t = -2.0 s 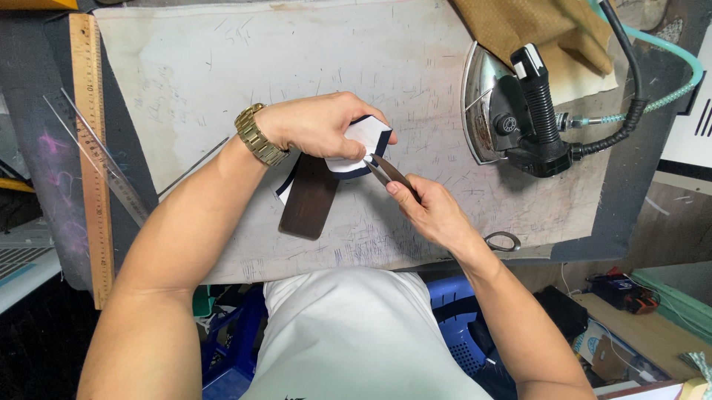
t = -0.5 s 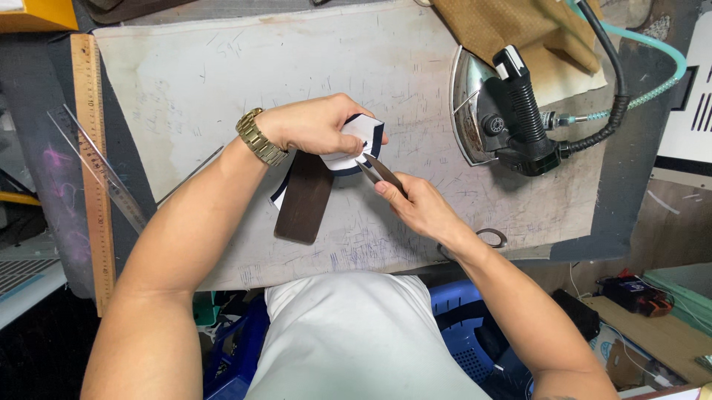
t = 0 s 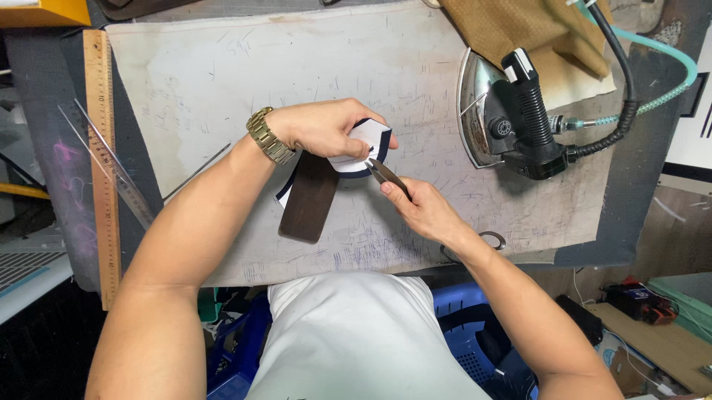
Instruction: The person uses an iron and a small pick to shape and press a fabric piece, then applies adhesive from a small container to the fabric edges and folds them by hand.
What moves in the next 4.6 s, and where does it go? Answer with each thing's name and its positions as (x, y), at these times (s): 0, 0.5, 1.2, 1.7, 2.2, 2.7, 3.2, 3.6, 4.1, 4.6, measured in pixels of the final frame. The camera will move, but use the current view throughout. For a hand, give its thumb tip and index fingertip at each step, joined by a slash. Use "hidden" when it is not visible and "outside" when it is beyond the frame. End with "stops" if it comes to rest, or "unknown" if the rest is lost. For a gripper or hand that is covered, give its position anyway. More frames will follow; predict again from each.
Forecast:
navy fabric collar piece with white interfacing: (355, 151) (358, 153) (356, 136) (357, 139) (360, 144) (344, 147) (309, 166) (291, 162) stops
large dark tailor's scissors: (425, 207) (425, 213) (431, 200) (427, 199) (426, 207) (483, 231) (480, 211) stops
left hand: (365, 152)/(380, 154) (369, 155)/(389, 156) (368, 133)/(375, 135) (373, 137)/(378, 141) (375, 141)/(381, 142) (349, 147)/(352, 142) (311, 185)/(320, 176) (31, 10)/outside outside outside
right hand: (384, 183)/(399, 210) (375, 190)/(396, 213) (385, 172)/(403, 197) (383, 171)/(400, 197) (384, 174)/(397, 201) (436, 217)/(444, 206) (377, 196)/(358, 200) (304, 175)/(298, 177) (298, 178)/(296, 175) (293, 175)/(291, 176)

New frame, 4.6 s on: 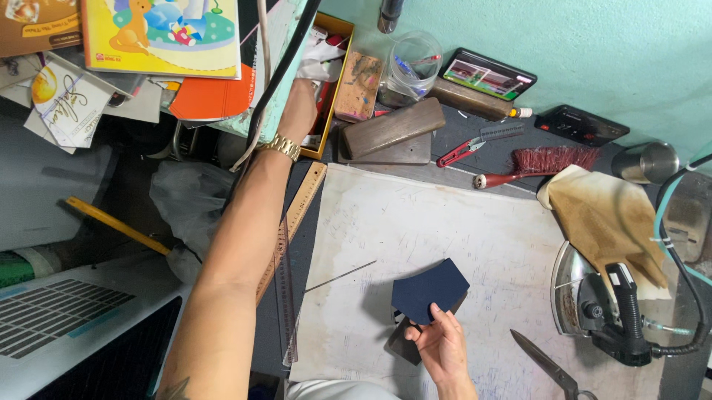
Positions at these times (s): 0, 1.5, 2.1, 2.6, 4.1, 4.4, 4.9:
navy fabric collar piece with white interfacing: (427, 292) (459, 280) (457, 281) (457, 282) (454, 285) stops
green and white lighter: hidden (414, 291) (426, 297) (429, 299) (433, 293) hidden hidden
left hand: (311, 88)/(310, 98) (413, 282)/(423, 289) (426, 281)/(425, 305) (427, 285)/(426, 305) (431, 277)/(427, 300) (426, 279)/(418, 303) (423, 281)/(414, 309)
right hand: (430, 305)/(427, 305) (460, 288)/(460, 278) (458, 291)/(459, 281) (457, 292)/(458, 282) (456, 299)/(457, 290) (455, 299)/(455, 292) (452, 302)/(452, 297)

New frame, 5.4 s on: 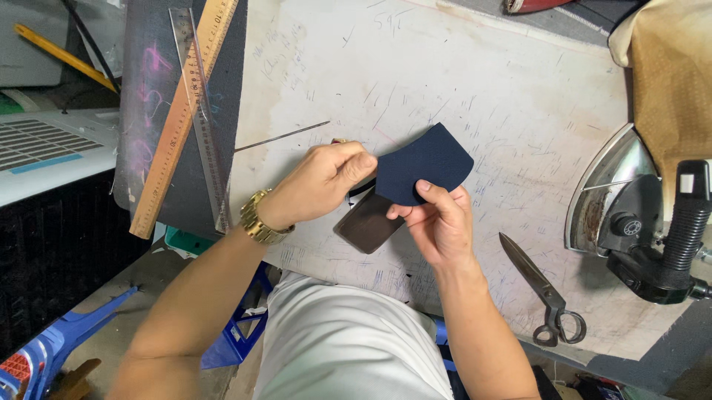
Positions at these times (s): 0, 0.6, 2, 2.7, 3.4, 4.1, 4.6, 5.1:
green and white lighter: hidden (363, 173) (353, 178) (379, 162) (389, 164) (371, 163) (374, 150) (394, 174)
left hand: (369, 151)/(362, 183) (360, 150)/(363, 184) (391, 177)/(378, 194) (373, 135)/(386, 176) (385, 149)/(373, 174) (408, 178)/(393, 177) (411, 169)/(407, 148) (372, 130)/(383, 146)
right hand: (416, 181)/(416, 171) (418, 183)/(419, 171) (418, 179)/(415, 177) (414, 171)/(424, 168) (412, 170)/(426, 168) (411, 176)/(423, 177) (424, 171)/(436, 167) (438, 169)/(449, 168)

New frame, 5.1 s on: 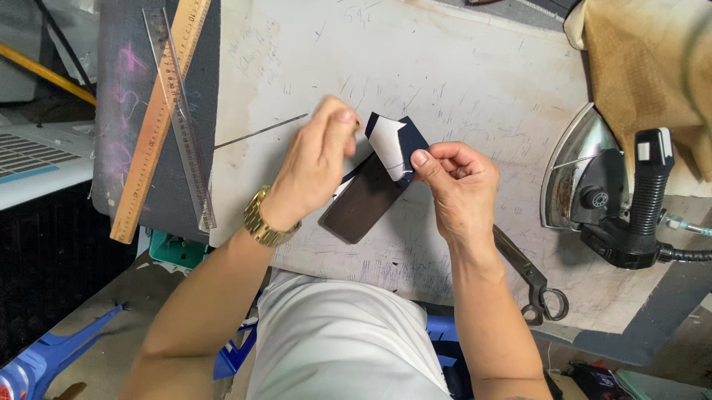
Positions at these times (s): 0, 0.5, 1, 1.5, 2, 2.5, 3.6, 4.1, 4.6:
green and white lighter: (372, 157) (390, 177) (390, 176) (354, 133) (347, 132) hidden (350, 126) (350, 141) (343, 132)
left hand: (348, 112)/(361, 130) (383, 157)/(379, 191) (382, 156)/(379, 192) (393, 144)/(372, 154) (384, 139)/(364, 154) (344, 118)/(342, 117) (373, 125)/(370, 133) (385, 150)/(369, 157) (379, 139)/(366, 148)
right hand: (415, 153)/(426, 152) (413, 161)/(426, 157) (412, 163)/(425, 159) (427, 155)/(440, 148) (429, 153)/(432, 141) (415, 156)/(426, 149) (411, 161)/(423, 155) (415, 160)/(426, 151) (422, 154)/(434, 141)

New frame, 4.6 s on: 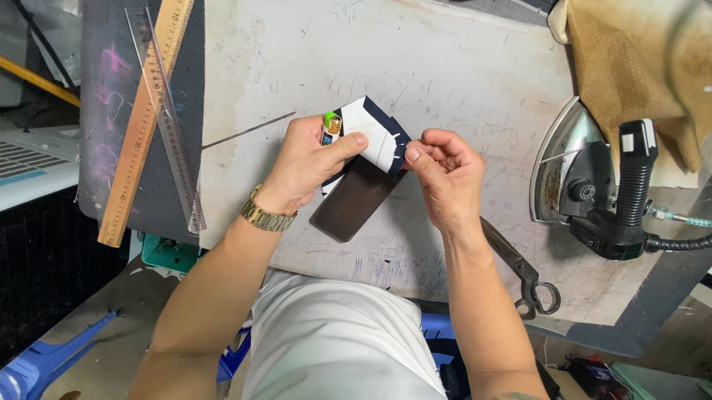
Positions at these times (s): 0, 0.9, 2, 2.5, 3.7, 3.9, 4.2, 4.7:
navy fabric collar piece with white interfacing: (376, 137) (373, 127) (391, 113) (396, 106) (393, 103) (399, 107) (420, 93) (425, 119)
dark brown rectangular weight: (354, 197) (354, 197) (354, 197) (354, 197) (354, 197) (354, 197) (354, 197) (319, 146)
green and white lighter: (330, 129) (381, 152) (345, 114) hidden (352, 110) (359, 115) (354, 119) (285, 175)
left hand: (367, 135)/(354, 144) (372, 134)/(375, 171) (381, 111)/(364, 130) (374, 105)/(382, 116) (387, 109)/(367, 127) (393, 114)/(371, 132) (390, 125)/(376, 101) (322, 182)/(300, 148)
right hand: (411, 149)/(423, 137) (403, 148)/(416, 139) (454, 126)/(456, 115) (434, 130)/(448, 119) (435, 121)/(449, 109) (431, 116)/(446, 104) (441, 110)/(477, 79) (492, 222)/(489, 218)

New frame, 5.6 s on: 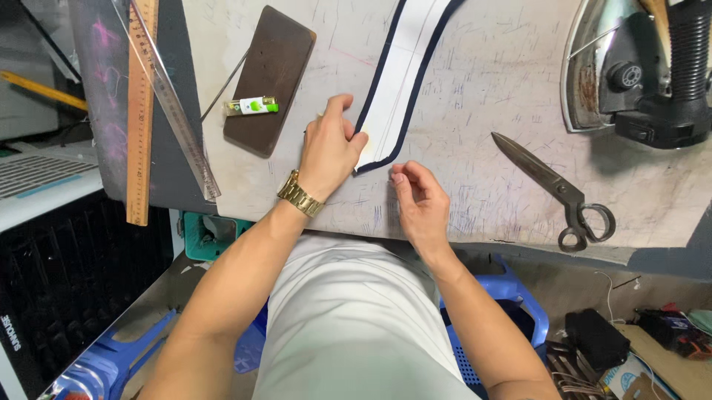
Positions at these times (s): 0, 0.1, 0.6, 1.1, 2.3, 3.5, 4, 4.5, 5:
navy fabric collar piece with white interfacing: (405, 64) (408, 65) (413, 118) (357, 227) (271, 99) (349, 154) (432, 103) (412, 142) (398, 138)
large dark tailor's scissors: (554, 186) (554, 186) (554, 186) (554, 186) (554, 186) (554, 186) (554, 186) (555, 186) (492, 223)
left hand: (362, 136)/(347, 98) (366, 140)/(359, 118) (381, 167)/(393, 165) (339, 202)/(338, 213) (317, 105)/(356, 70) (358, 122)/(370, 96) (413, 182)/(409, 156) (429, 161)/(435, 175) (417, 168)/(422, 157)
right hand: (401, 175)/(400, 165) (409, 183)/(412, 172) (406, 209)/(437, 189) (400, 232)/(440, 229) (508, 184)/(511, 154) (413, 157)/(420, 123) (472, 125)/(482, 113) (505, 159)/(538, 150) (474, 205)/(451, 210)

